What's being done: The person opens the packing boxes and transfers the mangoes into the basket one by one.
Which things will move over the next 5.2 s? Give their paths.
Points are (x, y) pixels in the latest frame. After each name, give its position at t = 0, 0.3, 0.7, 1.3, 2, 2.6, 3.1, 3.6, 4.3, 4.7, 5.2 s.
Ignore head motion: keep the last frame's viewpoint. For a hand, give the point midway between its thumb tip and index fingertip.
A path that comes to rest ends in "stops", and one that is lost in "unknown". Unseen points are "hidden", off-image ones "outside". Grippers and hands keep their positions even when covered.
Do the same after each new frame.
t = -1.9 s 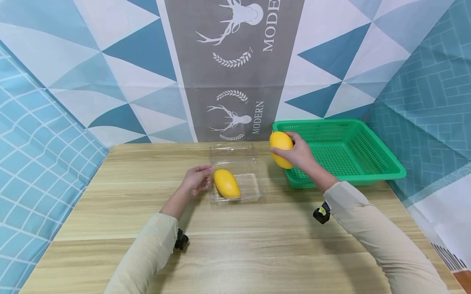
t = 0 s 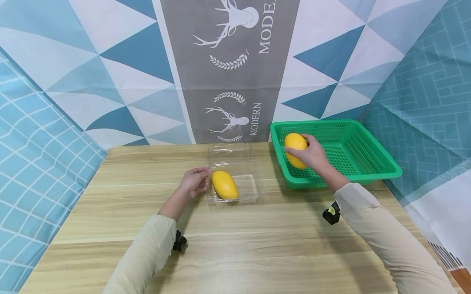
yellow mango: (297, 151) (299, 152) (301, 154) (303, 155) (310, 155) (313, 155) (315, 155) (317, 154) stops
right hand: (292, 141) (294, 142) (296, 144) (298, 145) (305, 146) (308, 145) (311, 146) (314, 145) stops

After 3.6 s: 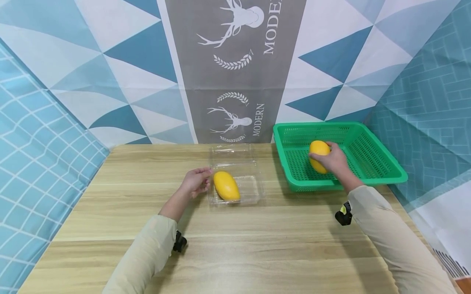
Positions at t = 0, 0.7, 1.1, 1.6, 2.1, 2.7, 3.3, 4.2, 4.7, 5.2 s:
right hand: (317, 147) (319, 147) (319, 148) (320, 148) (318, 150) (314, 155) (315, 158) unknown

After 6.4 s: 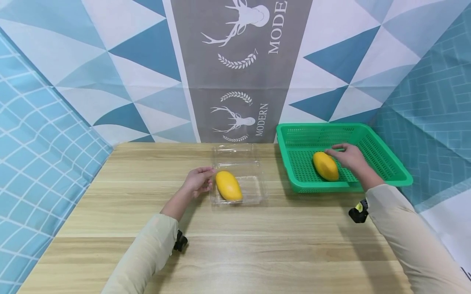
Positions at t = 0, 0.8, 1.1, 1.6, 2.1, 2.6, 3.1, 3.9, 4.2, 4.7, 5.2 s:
right hand: (327, 148) (318, 145) (315, 145) (308, 145) (300, 145) (293, 147) (288, 148) (278, 151) (275, 153) (270, 155) (262, 157)

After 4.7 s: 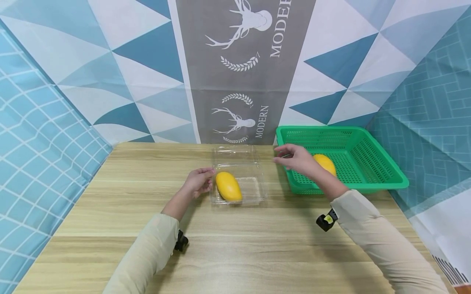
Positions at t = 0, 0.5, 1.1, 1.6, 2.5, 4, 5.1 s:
right hand: (270, 156) (263, 158) (253, 163) (247, 165) (237, 171) (223, 177) (219, 181)

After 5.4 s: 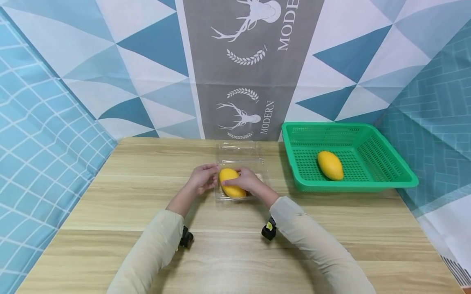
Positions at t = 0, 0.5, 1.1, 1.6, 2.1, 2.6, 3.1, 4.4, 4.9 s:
yellow mango: (233, 183) (232, 182) (233, 182) (235, 181) (239, 179) (244, 173) (248, 171) (259, 163) (262, 162)
right hand: (222, 179) (223, 177) (223, 176) (225, 175) (227, 172) (233, 167) (237, 165) (250, 156) (252, 153)

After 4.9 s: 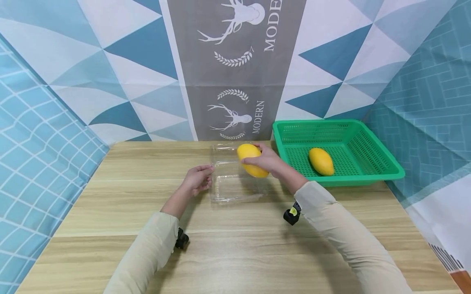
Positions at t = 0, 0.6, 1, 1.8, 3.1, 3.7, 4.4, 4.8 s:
yellow mango: (253, 161) (260, 158) (264, 156) (273, 153) (284, 150) (292, 150) (303, 151) (309, 152)
right hand: (244, 152) (251, 149) (255, 147) (265, 144) (278, 140) (285, 140) (297, 141) (303, 142)

